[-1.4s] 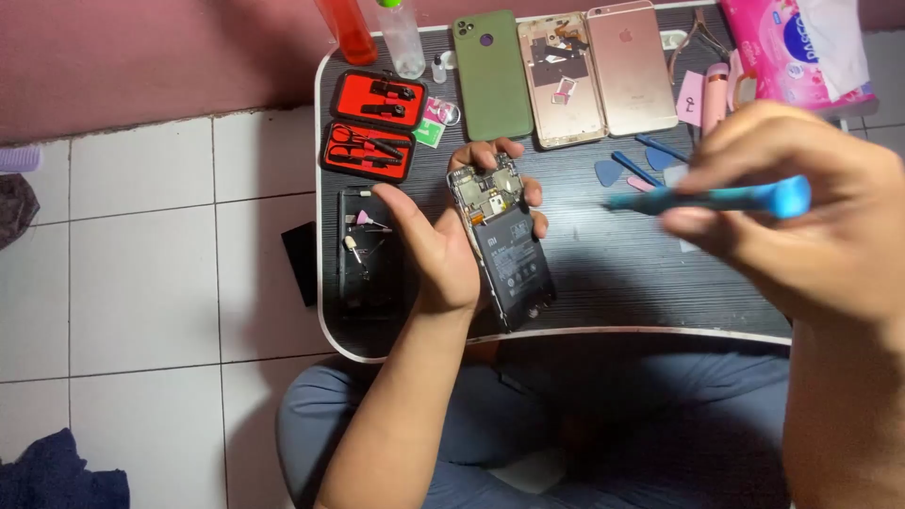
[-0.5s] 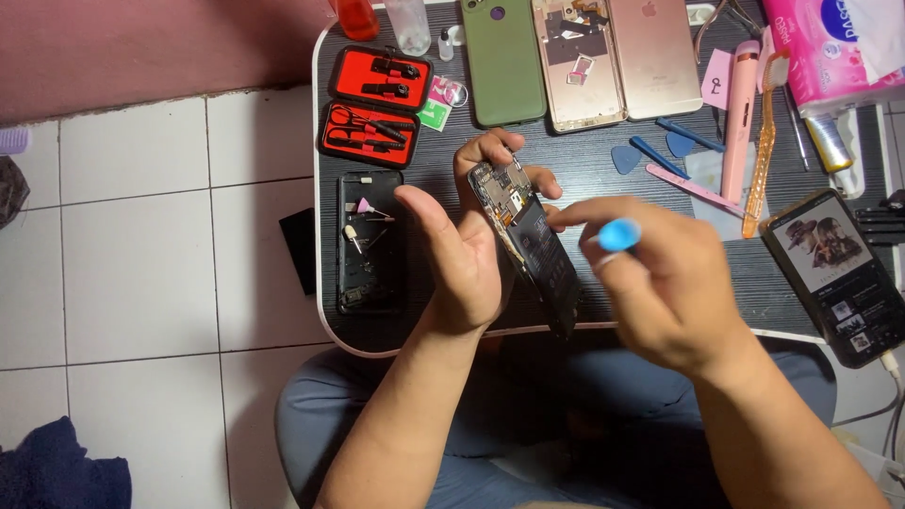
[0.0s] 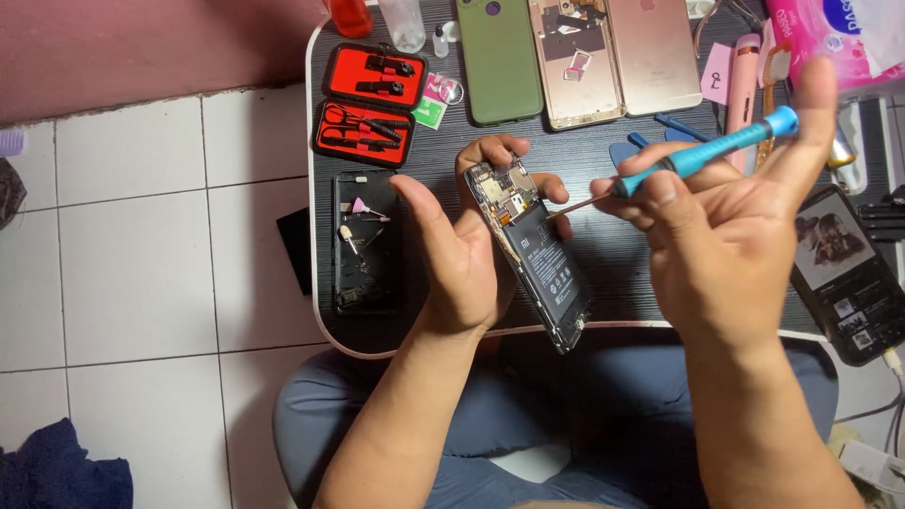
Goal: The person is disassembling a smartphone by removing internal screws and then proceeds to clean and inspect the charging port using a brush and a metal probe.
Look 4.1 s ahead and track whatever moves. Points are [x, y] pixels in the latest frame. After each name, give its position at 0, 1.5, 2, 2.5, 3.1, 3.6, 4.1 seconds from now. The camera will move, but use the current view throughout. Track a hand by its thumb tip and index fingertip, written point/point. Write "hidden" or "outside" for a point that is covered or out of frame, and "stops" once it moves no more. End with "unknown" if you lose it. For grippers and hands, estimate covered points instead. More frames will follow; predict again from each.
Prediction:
opened smartphone with exposed battery: [529, 252] [537, 258] [533, 258] [531, 256] [532, 255] [515, 252] [511, 254]
blue precision screwdriver: [686, 161] [648, 176] [642, 183] [636, 176] [632, 169] [625, 194] [603, 201]
left hand: [391, 190]/[508, 160] [415, 192]/[526, 164] [436, 186]/[523, 166] [457, 180]/[512, 166] [458, 178]/[513, 168] [458, 167]/[508, 164] [461, 168]/[510, 169]
right hand: [658, 179]/[819, 74] [613, 198]/[752, 121] [620, 212]/[751, 128] [643, 184]/[734, 123] [643, 171]/[722, 108] [655, 219]/[646, 161] [623, 213]/[648, 187]

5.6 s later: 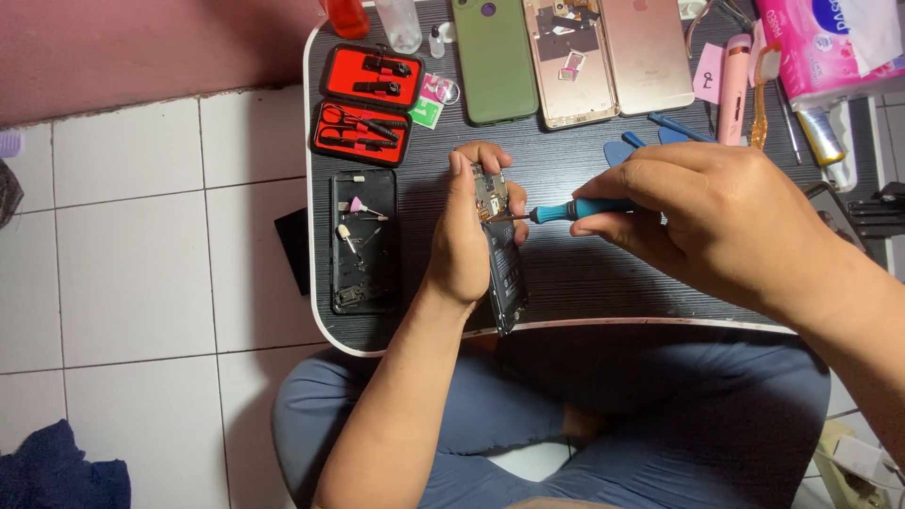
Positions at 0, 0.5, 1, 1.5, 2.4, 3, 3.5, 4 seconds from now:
opened smartphone with exposed battery: [501, 250] [486, 221] [483, 228] [496, 244] [524, 253] stops
blue precision screwdriver: [587, 208] [790, 14] [669, 49] [674, 57] [629, 116] [635, 123] [635, 129] [642, 127]
left hand: [456, 161]/[497, 165] [409, 146]/[463, 137] [394, 154]/[467, 140] [457, 156]/[484, 162] [526, 177]/[542, 179] stops
right hand: [589, 229]/[599, 198] [810, 7]/outside [638, 80]/outside [643, 84]/[760, 1] [601, 140]/[698, 67] [599, 144]/[721, 68] [588, 150]/[728, 68] [597, 152]/[726, 77]

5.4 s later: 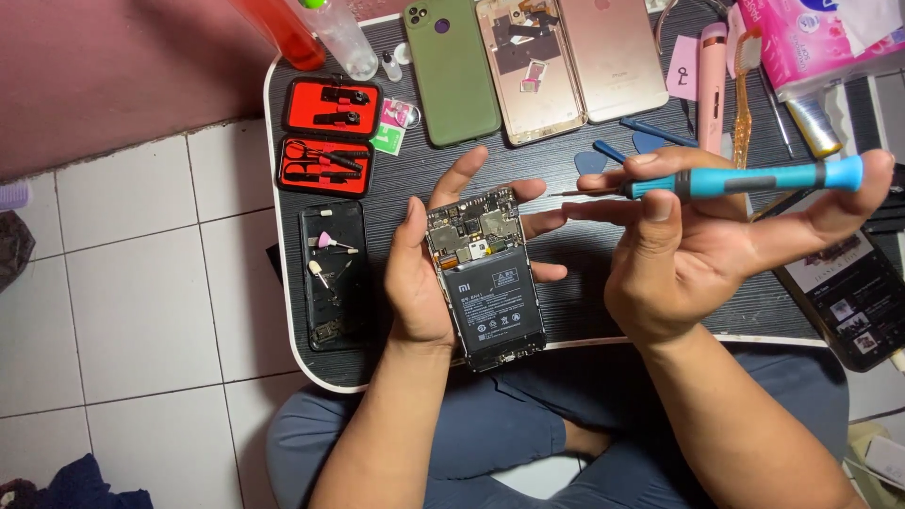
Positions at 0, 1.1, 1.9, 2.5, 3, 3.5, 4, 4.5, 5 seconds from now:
opened smartphone with exposed battery: [485, 277] [482, 275] [443, 262] [424, 253] [404, 245] [395, 234] [388, 213] [393, 186] [390, 183]
blue precision screwdriver: [711, 182] [670, 208] [660, 223] [673, 231] [659, 242] [600, 204] [580, 200] [657, 204] [636, 227]
left hand: [418, 201]/[479, 150] [409, 203]/[488, 155] [355, 213]/[413, 163] [330, 214]/[382, 152] [306, 224]/[351, 148] [307, 230]/[346, 146] [293, 228]/[354, 136] [457, 265]/[379, 144] [466, 266]/[383, 153]
right hand: [638, 186]/[829, 174] [614, 210]/[795, 220] [625, 207]/[782, 260] [631, 222]/[792, 274] [620, 234]/[782, 264] [570, 222]/[702, 169] [557, 224]/[665, 156] [616, 204]/[785, 194] [591, 225]/[751, 240]

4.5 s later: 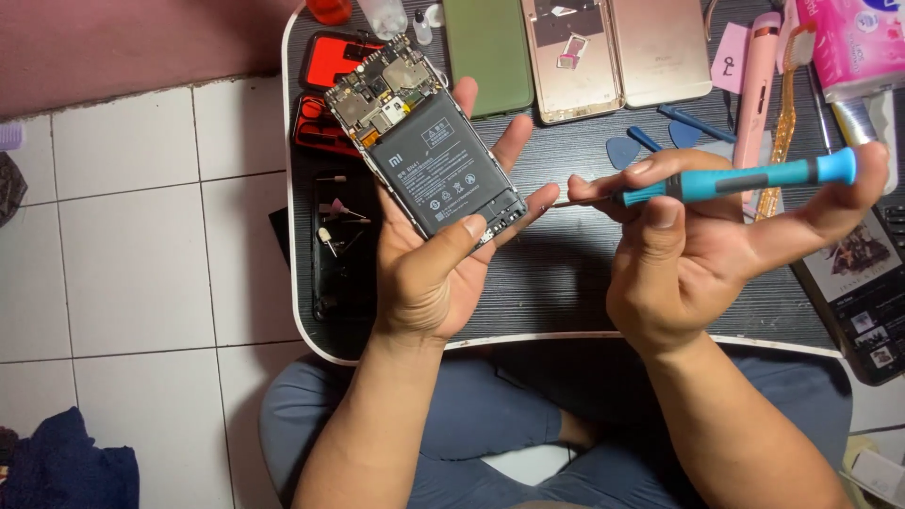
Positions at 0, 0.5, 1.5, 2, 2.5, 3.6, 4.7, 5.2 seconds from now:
opened smartphone with exposed battery: [426, 146] [423, 142] [417, 139] [425, 162] [432, 164] [434, 157] [439, 171] [473, 201]
blue precision screwdriver: [707, 184] [678, 208] [640, 226] [587, 220] [598, 222] [592, 221] [633, 221] [653, 217]
left hand: [486, 234]/[414, 101] [494, 236]/[417, 111] [492, 242]/[410, 112] [396, 190]/[435, 130] [387, 197]/[446, 131] [390, 185]/[444, 122] [374, 193]/[455, 121] [371, 233]/[505, 150]
right hand: [654, 186]/[867, 171] [624, 207]/[815, 223] [593, 224]/[738, 255] [567, 225]/[613, 217] [586, 224]/[631, 231] [584, 217]/[632, 232] [657, 249]/[659, 214] [580, 292]/[597, 249]

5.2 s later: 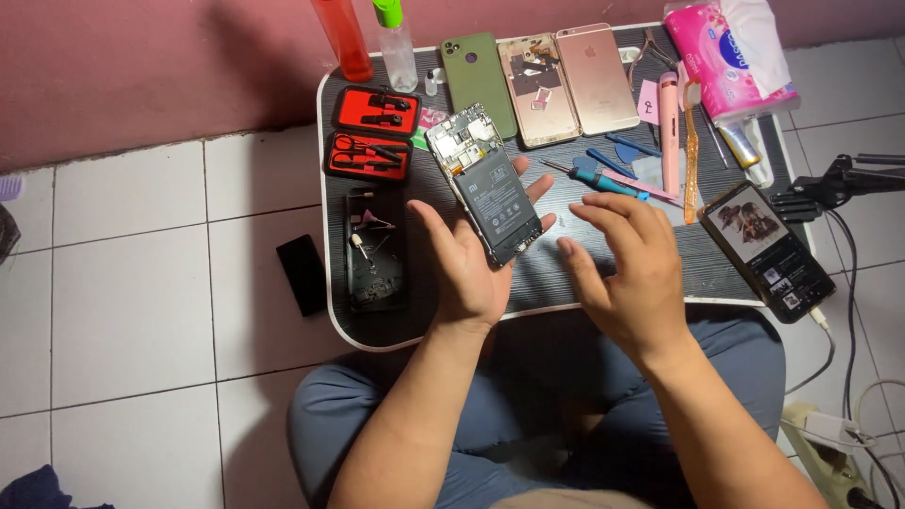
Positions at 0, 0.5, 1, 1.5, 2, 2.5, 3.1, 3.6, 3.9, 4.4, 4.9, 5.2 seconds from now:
opened smartphone with exposed battery: [484, 185] [494, 226] [472, 231] [475, 229] [478, 221] [490, 222] [496, 216] [498, 215] [496, 213] [486, 224] [480, 217] [474, 214]
pink SIM card tray: [542, 99] [542, 99] [542, 99] [546, 133] [551, 169] [556, 205] [537, 223] [537, 228] [537, 228] [560, 223] [566, 216] [571, 218]
left hand: [410, 209]/[503, 152] [449, 261]/[523, 211] [446, 234]/[479, 198] [453, 235]/[485, 193] [417, 240]/[496, 201] [504, 230]/[427, 193] [522, 231]/[517, 224] [513, 229]/[515, 230] [517, 230]/[517, 230] [494, 236]/[456, 208] [472, 234]/[411, 197] [467, 228]/[424, 187]
right hand: [565, 244]/[575, 209] [504, 288]/[518, 233] [572, 117]/[572, 112] [537, 92]/[546, 78] [539, 93]/[545, 81] [543, 202]/[543, 189] [528, 230]/[532, 207] [525, 235]/[528, 212] [529, 237]/[531, 214] [556, 231]/[556, 221] [563, 216]/[575, 194] [578, 171]/[575, 161]

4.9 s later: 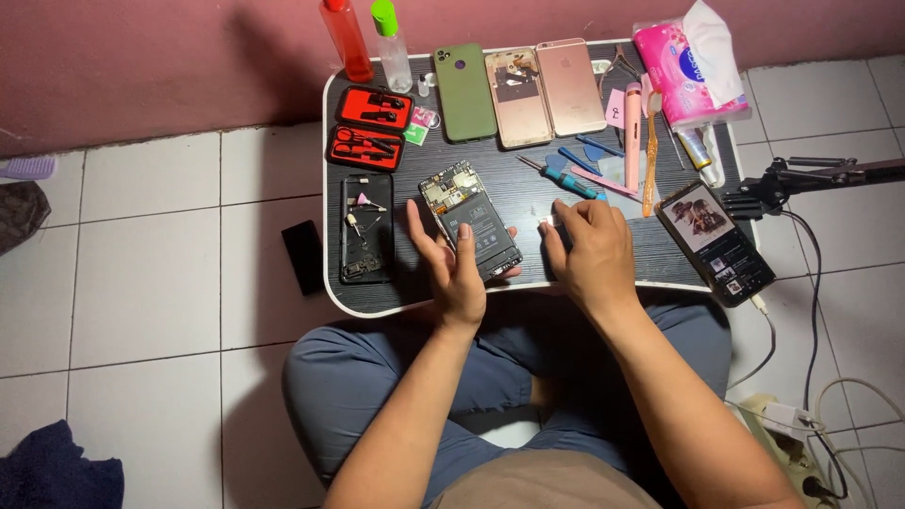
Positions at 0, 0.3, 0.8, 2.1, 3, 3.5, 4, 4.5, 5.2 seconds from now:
rose gold phone back cover: [518, 98] [518, 98] [518, 90] [480, 208] [475, 210] [481, 204] [483, 203] [480, 199] [477, 225]
left hand: [463, 233]/[411, 202] [459, 229]/[424, 195] [413, 232]/[426, 198] [417, 239]/[429, 187] [416, 239]/[431, 185] [408, 241]/[440, 187] [413, 245]/[448, 185] [448, 237]/[448, 191] [445, 228]/[450, 232]
right hand: [547, 225]/[557, 206] [558, 184]/[556, 176] [502, 131]/[554, 96] [483, 243]/[488, 206] [478, 250]/[475, 208] [487, 239]/[477, 196] [483, 241]/[474, 198] [480, 244]/[470, 200] [502, 241]/[505, 212]

